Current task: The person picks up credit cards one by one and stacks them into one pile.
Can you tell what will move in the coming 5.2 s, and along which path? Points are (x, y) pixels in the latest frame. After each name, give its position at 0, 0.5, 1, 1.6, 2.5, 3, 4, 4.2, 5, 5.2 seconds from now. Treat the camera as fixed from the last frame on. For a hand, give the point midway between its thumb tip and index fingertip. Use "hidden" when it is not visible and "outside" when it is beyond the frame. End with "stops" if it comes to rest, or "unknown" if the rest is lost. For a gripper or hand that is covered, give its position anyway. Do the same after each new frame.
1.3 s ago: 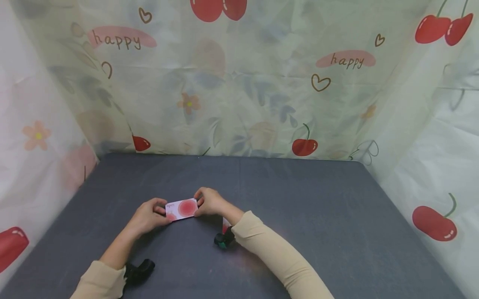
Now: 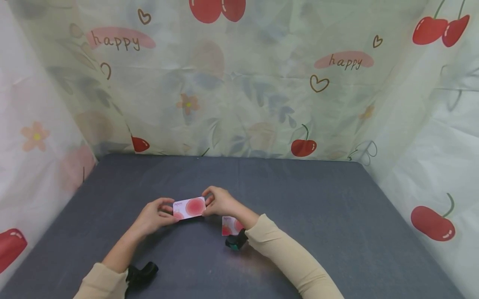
pink and white credit card: (189, 208) (193, 209) (198, 210) (204, 211) (215, 213) (220, 214) (231, 217) (233, 217) (237, 221) (238, 221)
left hand: (179, 209) (182, 209) (187, 210) (192, 210) (203, 213) (207, 214) (218, 215) (219, 216) (224, 218) (225, 219)
right hand: (205, 204) (207, 205) (212, 206) (218, 207) (229, 210) (233, 210) (244, 213) (245, 214) (249, 218) (250, 218)

